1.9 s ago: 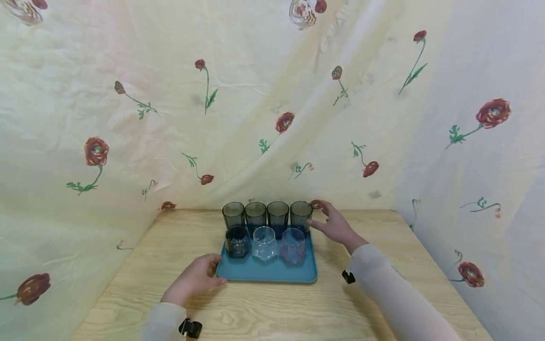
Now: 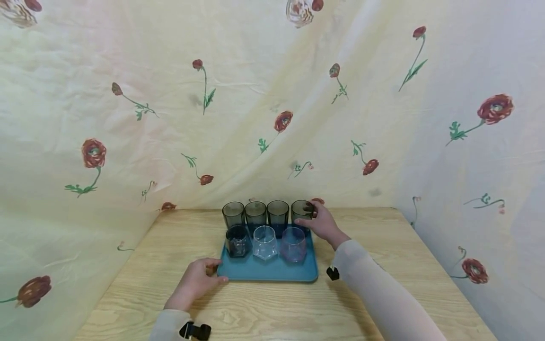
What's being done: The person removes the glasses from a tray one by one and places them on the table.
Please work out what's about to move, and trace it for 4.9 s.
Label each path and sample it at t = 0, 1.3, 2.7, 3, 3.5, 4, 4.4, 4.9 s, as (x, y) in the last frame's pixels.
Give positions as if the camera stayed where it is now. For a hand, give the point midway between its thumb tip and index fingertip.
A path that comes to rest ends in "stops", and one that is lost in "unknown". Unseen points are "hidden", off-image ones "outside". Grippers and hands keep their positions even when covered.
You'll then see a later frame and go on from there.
tall smoky gray glass: (301, 215) (320, 213) stops
right hand: (311, 210) (332, 205) (331, 203) (330, 204) (333, 205) (331, 196) (322, 190) (296, 201)

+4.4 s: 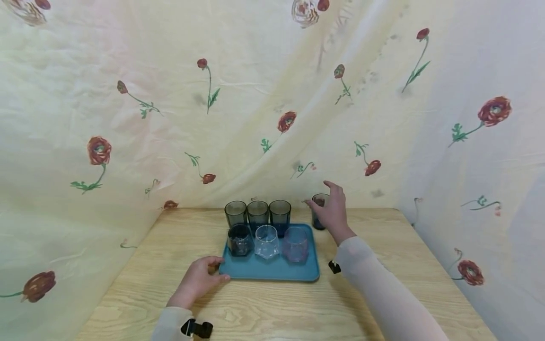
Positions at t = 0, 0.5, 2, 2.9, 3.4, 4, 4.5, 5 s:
tall smoky gray glass: (280, 217) (280, 217) (280, 216) (291, 208) (302, 207) (318, 201) (341, 193) (361, 195)
right hand: (325, 190) (298, 200) (288, 210) (303, 203) (315, 204) (328, 198) (352, 190) (369, 192)

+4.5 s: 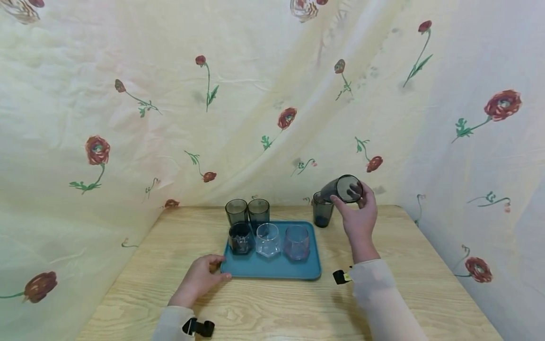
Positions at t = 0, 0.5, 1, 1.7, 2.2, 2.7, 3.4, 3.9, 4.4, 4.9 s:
tall smoky gray glass: (342, 190) (363, 192) (360, 202) (352, 207) (346, 211) stops
right hand: (353, 188) (371, 189) (370, 197) (364, 201) (359, 202) (358, 202) (361, 202) (350, 185) (312, 178) (287, 185)

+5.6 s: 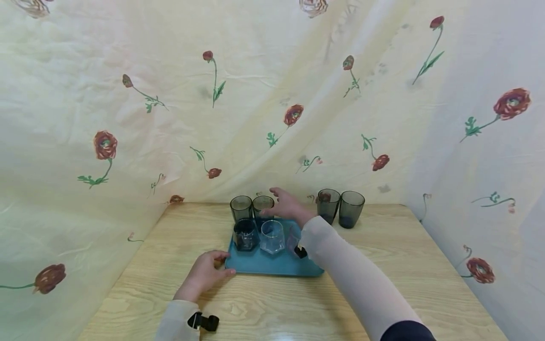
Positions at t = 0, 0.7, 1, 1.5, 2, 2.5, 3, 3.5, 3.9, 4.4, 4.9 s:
tall smoky gray glass: (263, 209) (263, 210) (265, 210) (270, 203) (280, 193) (293, 192) (312, 192) (333, 190) (356, 185) (383, 184) (392, 190)
right hand: (273, 200) (272, 205) (272, 205) (278, 197) (289, 187) (304, 185) (327, 189) (347, 186) (371, 181) (398, 179) (406, 184)

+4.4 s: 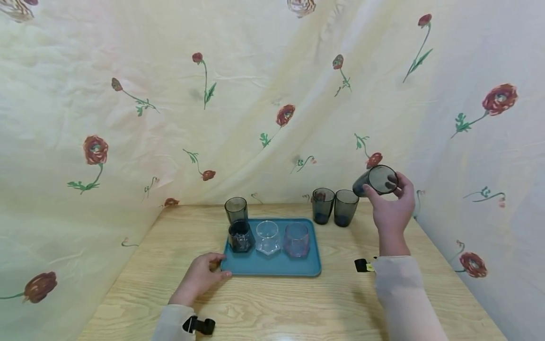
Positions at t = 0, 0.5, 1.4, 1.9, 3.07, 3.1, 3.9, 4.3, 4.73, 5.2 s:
tall smoky gray glass: (376, 182) (385, 188) (376, 204) (372, 209) (369, 208) stops
right hand: (390, 177) (398, 182) (390, 197) (387, 200) (383, 198) (383, 198) (385, 191) (370, 179) (338, 176) (311, 179)

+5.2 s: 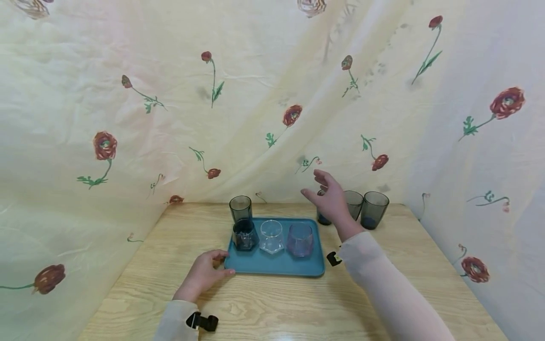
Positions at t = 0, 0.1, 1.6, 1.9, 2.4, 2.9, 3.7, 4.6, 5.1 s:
tall smoky gray glass: (241, 209) (241, 209) (241, 209) (241, 209) (240, 209) (241, 210) (248, 201) (276, 191) (299, 193)
right hand: (317, 179) (313, 180) (253, 199) (251, 203) (249, 204) (249, 204) (257, 193) (288, 185) (311, 188)

